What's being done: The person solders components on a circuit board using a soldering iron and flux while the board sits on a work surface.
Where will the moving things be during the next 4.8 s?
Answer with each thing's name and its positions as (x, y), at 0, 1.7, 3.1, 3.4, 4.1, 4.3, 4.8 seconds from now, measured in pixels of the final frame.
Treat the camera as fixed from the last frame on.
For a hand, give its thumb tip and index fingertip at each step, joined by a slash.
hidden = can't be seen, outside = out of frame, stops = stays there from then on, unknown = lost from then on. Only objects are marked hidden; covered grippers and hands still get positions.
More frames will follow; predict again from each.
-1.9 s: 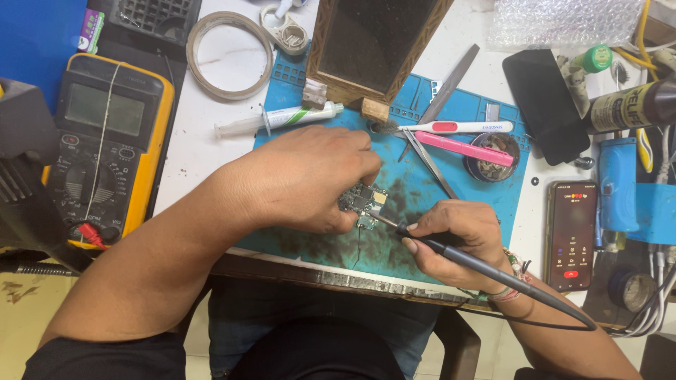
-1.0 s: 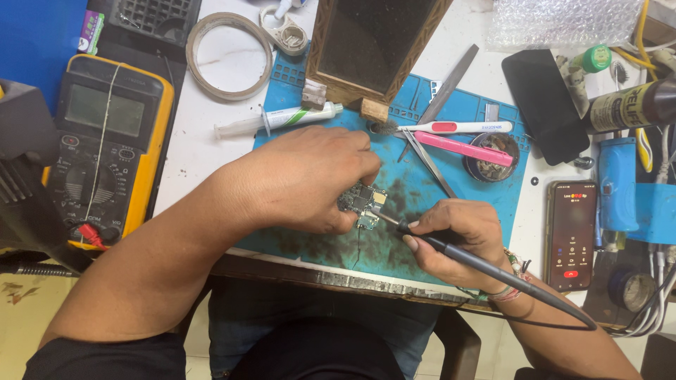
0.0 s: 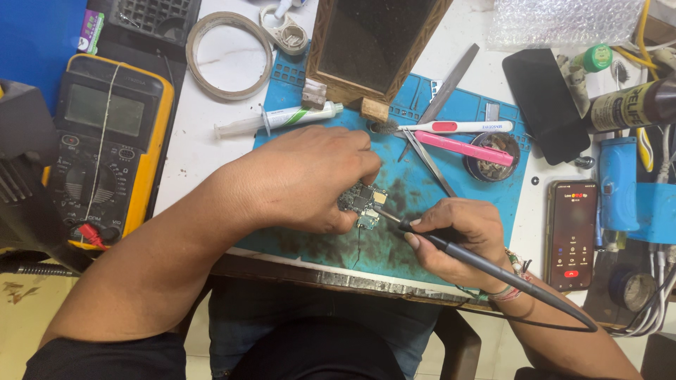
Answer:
grey soldering iron: (463, 254) (463, 248) (463, 248) (463, 247) (463, 241) stops
left hand: (347, 222)/(360, 182) (347, 223)/(360, 183) (347, 224)/(358, 183) (348, 224)/(359, 184) (348, 223)/(360, 183) (346, 221)/(359, 184) (355, 229)/(339, 170)
right hand: (413, 238)/(421, 228) (416, 227)/(424, 219) (415, 227)/(423, 217) (415, 225)/(424, 218) (418, 220)/(426, 212) (422, 218)/(430, 210) (424, 218)/(433, 210)

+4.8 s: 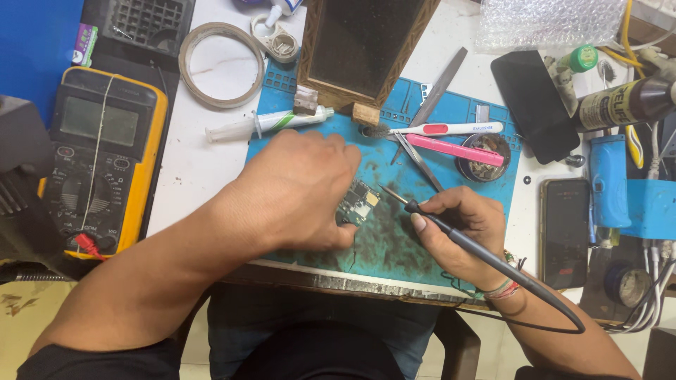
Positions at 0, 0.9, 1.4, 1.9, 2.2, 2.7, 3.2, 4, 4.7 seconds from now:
left hand: (349, 232)/(331, 174) (332, 223)/(357, 179) (337, 223)/(351, 183) stops
right hand: (419, 219)/(427, 211) (413, 230)/(422, 221) (411, 232)/(418, 224) stops

